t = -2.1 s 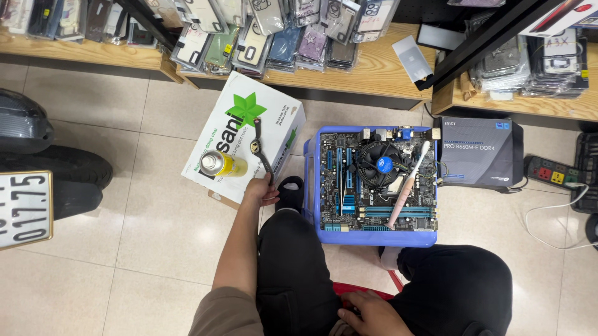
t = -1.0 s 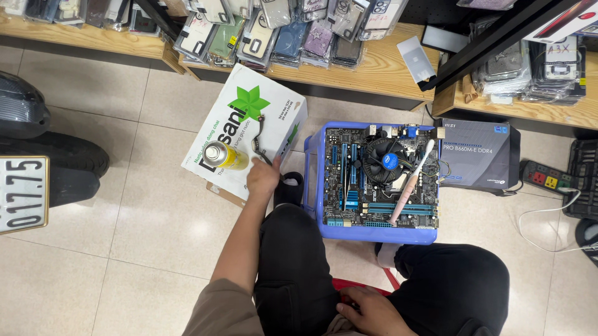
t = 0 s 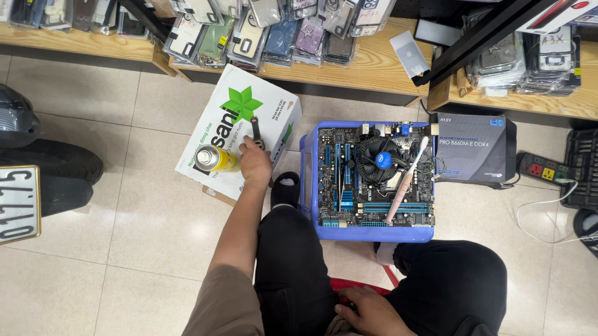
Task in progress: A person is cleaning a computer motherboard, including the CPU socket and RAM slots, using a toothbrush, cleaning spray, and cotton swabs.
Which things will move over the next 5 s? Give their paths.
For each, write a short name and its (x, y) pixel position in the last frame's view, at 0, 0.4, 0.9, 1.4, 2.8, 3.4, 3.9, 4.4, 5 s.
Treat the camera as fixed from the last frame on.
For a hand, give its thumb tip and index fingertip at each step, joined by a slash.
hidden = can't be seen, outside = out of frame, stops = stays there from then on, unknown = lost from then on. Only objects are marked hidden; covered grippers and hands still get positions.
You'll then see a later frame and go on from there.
left hand: (270, 155)/(247, 142) (278, 188)/(283, 199) (391, 206)/(414, 206) (503, 129)/(495, 121) (329, 95)/(372, 72) (308, 109)/(352, 82) (289, 126)/(322, 109) (284, 160)/(336, 129) (265, 138)/(295, 124)
right hand: (338, 312)/(339, 299) (339, 312)/(340, 296) (340, 317)/(318, 273) (354, 203)/(378, 174) (413, 232)/(429, 215) (398, 238)/(418, 211) (353, 233)/(363, 225) (339, 235)/(363, 192) (316, 225)/(337, 200)

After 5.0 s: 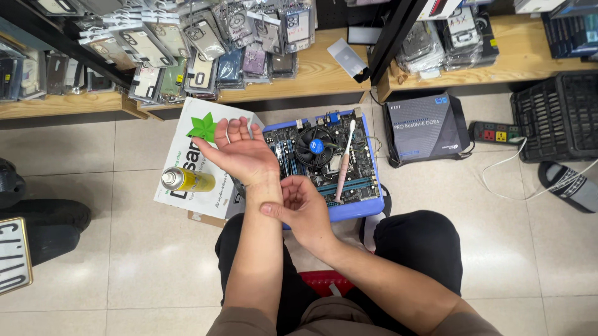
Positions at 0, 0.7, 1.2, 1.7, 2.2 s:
left hand: (198, 146)/(225, 131) (207, 144)/(232, 130) (201, 146)/(229, 132) (200, 146)/(227, 130) (284, 254)/(308, 230)
right hand: (262, 213)/(282, 190) (265, 205)/(286, 172) (267, 208)/(284, 182) (266, 206)/(284, 184) (277, 232)/(270, 226)

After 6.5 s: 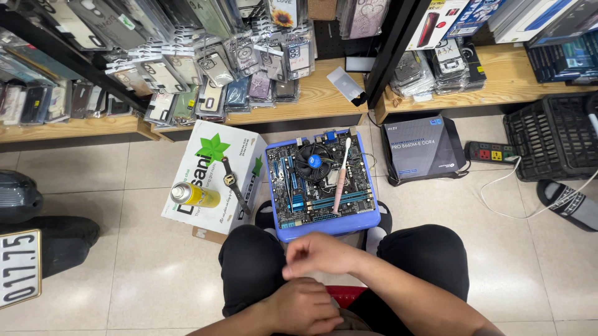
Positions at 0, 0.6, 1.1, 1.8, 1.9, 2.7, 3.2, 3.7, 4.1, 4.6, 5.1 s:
yellow spray can: (195, 196) (195, 196) (195, 196) (194, 194) (194, 193) (304, 209) (304, 208) (303, 210) (247, 193) (191, 199) (195, 199)
pink and white toothbrush: (342, 175) (342, 175) (342, 175) (341, 176) (344, 173) (335, 193) (329, 204) (325, 201) (341, 187) (339, 182) (371, 162)
left hand: (346, 324)/(333, 321) (284, 187)/(286, 193) (206, 260)/(225, 254) (209, 192)/(166, 193) (206, 191)/(172, 192) (310, 200)/(281, 167) (314, 200)/(286, 170) (314, 201)/(287, 172) (238, 186)/(190, 180) (190, 190)/(156, 197) (201, 202)/(156, 205)
right hand: (287, 280)/(294, 274) (320, 195)/(321, 201) (332, 183)/(332, 186) (344, 183)/(353, 187) (346, 181)/(354, 185) (334, 203)/(327, 172) (326, 211)/(314, 184) (322, 211)/(315, 181) (327, 203)/(324, 174) (326, 201)/(325, 169) (368, 166)/(370, 149)

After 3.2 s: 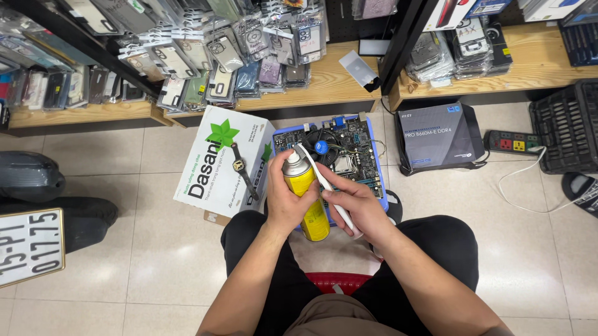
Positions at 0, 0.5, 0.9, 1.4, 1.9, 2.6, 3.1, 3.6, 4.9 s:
yellow spray can: (306, 195) (306, 197) (250, 179) (199, 185) (203, 185) (200, 191) stops
pink and white toothbrush: (328, 189) (324, 187) (341, 173) (340, 168) (377, 149) (396, 156) (396, 203) (408, 187) (382, 211)
blue plastic stool: (331, 174) (331, 174) (331, 174) (331, 174) (331, 174) (326, 176) (335, 208) stops
black and blue motherboard: (331, 164) (331, 164) (331, 164) (331, 164) (331, 164) (325, 164) (335, 200) stops
left hand: (318, 188)/(290, 157) (318, 189)/(291, 159) (243, 173)/(195, 165) (198, 176)/(166, 182) (209, 188)/(166, 190) (295, 186)/(272, 183) (313, 217)/(280, 210) (334, 226)/(294, 190) (340, 217)/(311, 179)
right hand: (329, 199)/(318, 171) (325, 198)/(319, 168) (331, 191)/(329, 162) (330, 189)/(330, 156) (375, 155)/(379, 137) (390, 156)/(390, 156) (391, 204)/(393, 207) (407, 188)/(408, 180) (384, 206)/(396, 205)

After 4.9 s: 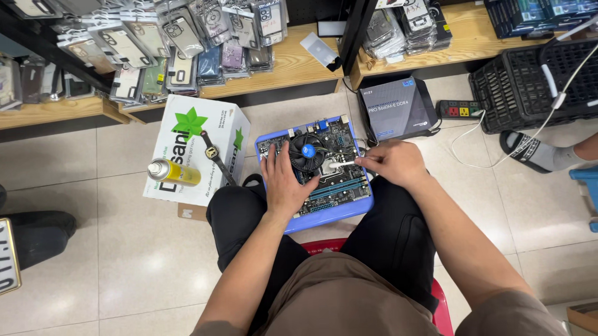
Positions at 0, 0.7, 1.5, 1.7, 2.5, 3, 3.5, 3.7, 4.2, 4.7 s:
pink and white toothbrush: (360, 162) (352, 169) (352, 167) (351, 163) (356, 161) (355, 167) (354, 160) (353, 159) (347, 169) (340, 172)
black CPU cooler fan with blue center: (306, 151) (281, 147) (258, 143) (257, 140) (266, 144) (240, 143) (238, 144) (235, 142) (261, 149) (250, 166)
left hand: (320, 182)/(289, 147) (299, 169)/(273, 155) (268, 162)/(260, 145) (274, 166)/(241, 150) (288, 161)/(245, 154) (257, 160)/(236, 157) (255, 160)/(237, 156) (244, 162)/(241, 149) (245, 170)/(263, 155) (230, 159)/(249, 153)
right hand: (359, 166)/(369, 164) (352, 168)/(369, 167) (352, 172)/(370, 166) (350, 171)/(368, 166) (352, 170)/(369, 167) (358, 170)/(375, 165) (352, 172)/(369, 168) (352, 169)/(370, 166) (349, 170)/(368, 167) (338, 175)/(356, 172)

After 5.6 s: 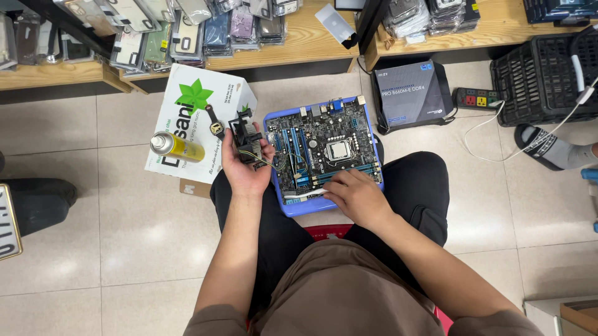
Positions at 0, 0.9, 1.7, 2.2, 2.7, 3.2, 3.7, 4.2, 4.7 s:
pink and white toothbrush: (322, 191) (351, 187) stops
black CPU cooler fan with blue center: (247, 140) (318, 140) (296, 146) (319, 178) (331, 146) (342, 148) stops
left hand: (231, 132)/(246, 131) (317, 134)/(305, 126) (293, 148)/(274, 139) (315, 180)/(305, 155) (328, 149)/(309, 131) (341, 152)/(320, 137) (339, 153)/(317, 136) (336, 152)/(318, 134) (312, 152)/(288, 135)
right hand: (327, 198)/(327, 193) (351, 194)/(353, 152) (422, 157)/(418, 156) (437, 152)/(431, 154) (383, 151)/(376, 143) (348, 162)/(361, 141) (346, 160)/(355, 145) (347, 157)/(359, 140) (351, 156)/(364, 136)

